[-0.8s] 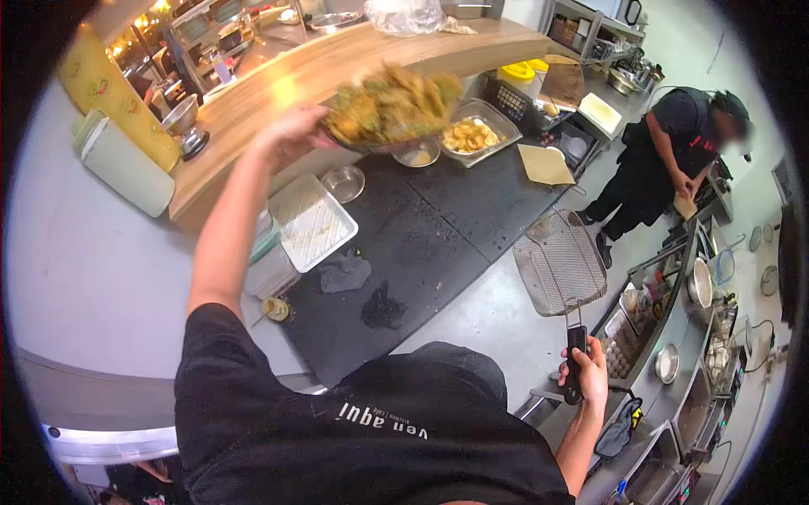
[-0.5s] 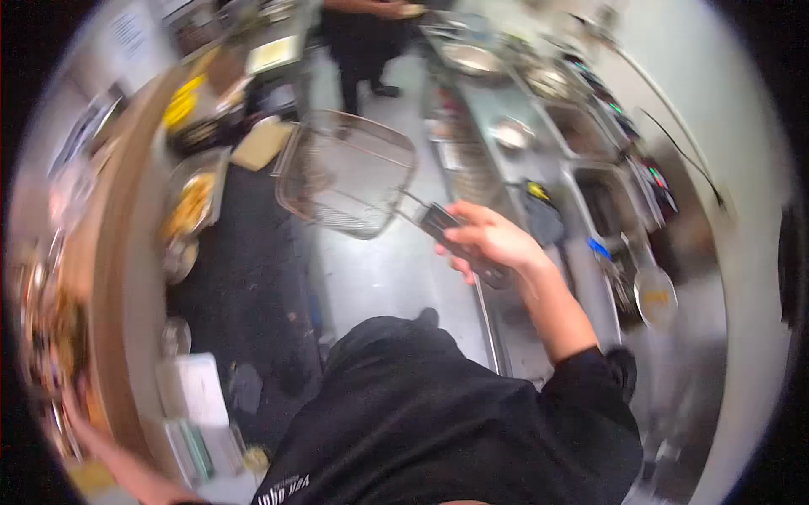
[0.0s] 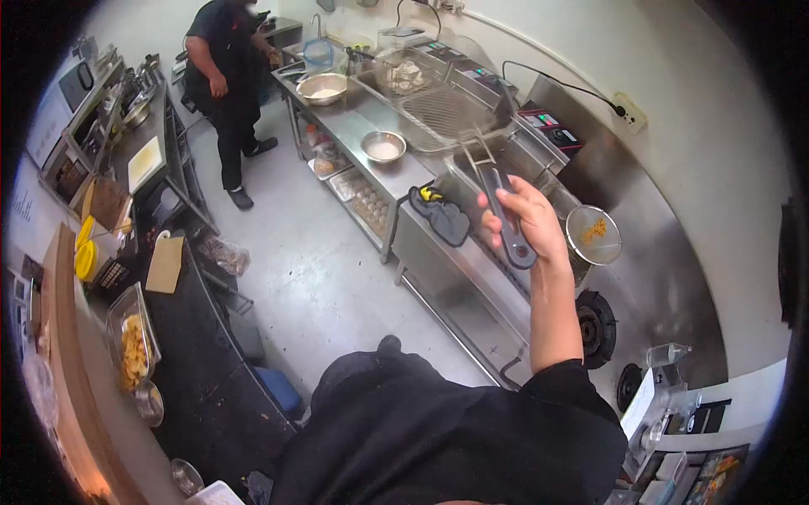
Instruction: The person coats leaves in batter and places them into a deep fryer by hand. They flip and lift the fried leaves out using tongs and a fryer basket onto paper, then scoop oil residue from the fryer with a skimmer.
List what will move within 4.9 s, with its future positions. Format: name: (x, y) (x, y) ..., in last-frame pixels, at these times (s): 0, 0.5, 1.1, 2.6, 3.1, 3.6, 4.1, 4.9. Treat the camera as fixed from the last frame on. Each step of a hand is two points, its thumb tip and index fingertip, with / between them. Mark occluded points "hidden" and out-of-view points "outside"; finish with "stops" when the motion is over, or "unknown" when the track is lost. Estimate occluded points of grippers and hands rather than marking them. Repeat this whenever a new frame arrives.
wire fryer basket with black handle: (442, 104) (484, 135) (513, 160) (512, 167) stops
round mesh skimmer: (593, 235) (593, 235) (593, 235) (596, 241) (570, 342) (331, 416) (372, 394) (456, 340)

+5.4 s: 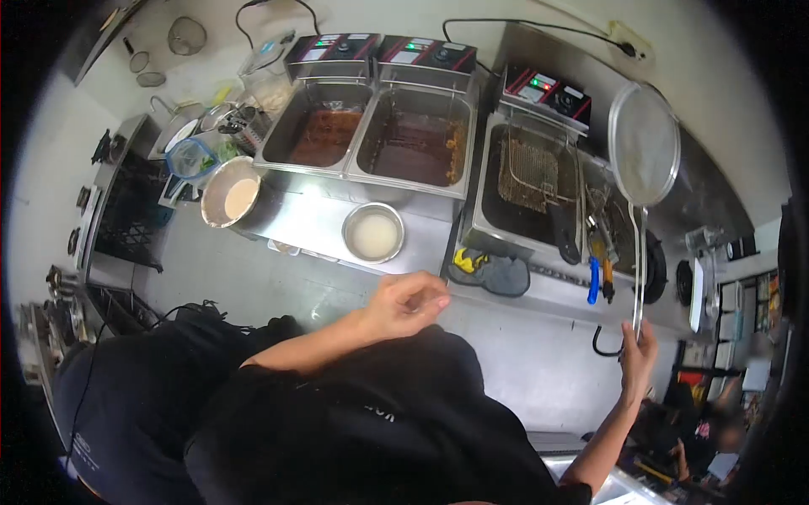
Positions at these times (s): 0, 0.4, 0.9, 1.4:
round mesh skimmer: (645, 145) (427, 129) (385, 144) (416, 115)
left hand: (445, 301)/(443, 296) (346, 234)/(331, 211) (260, 118)/(247, 104) (263, 148)/(241, 132)
right hand: (629, 324)/(629, 321) (558, 200)/(568, 191) (472, 168)/(499, 180) (508, 158)/(516, 148)

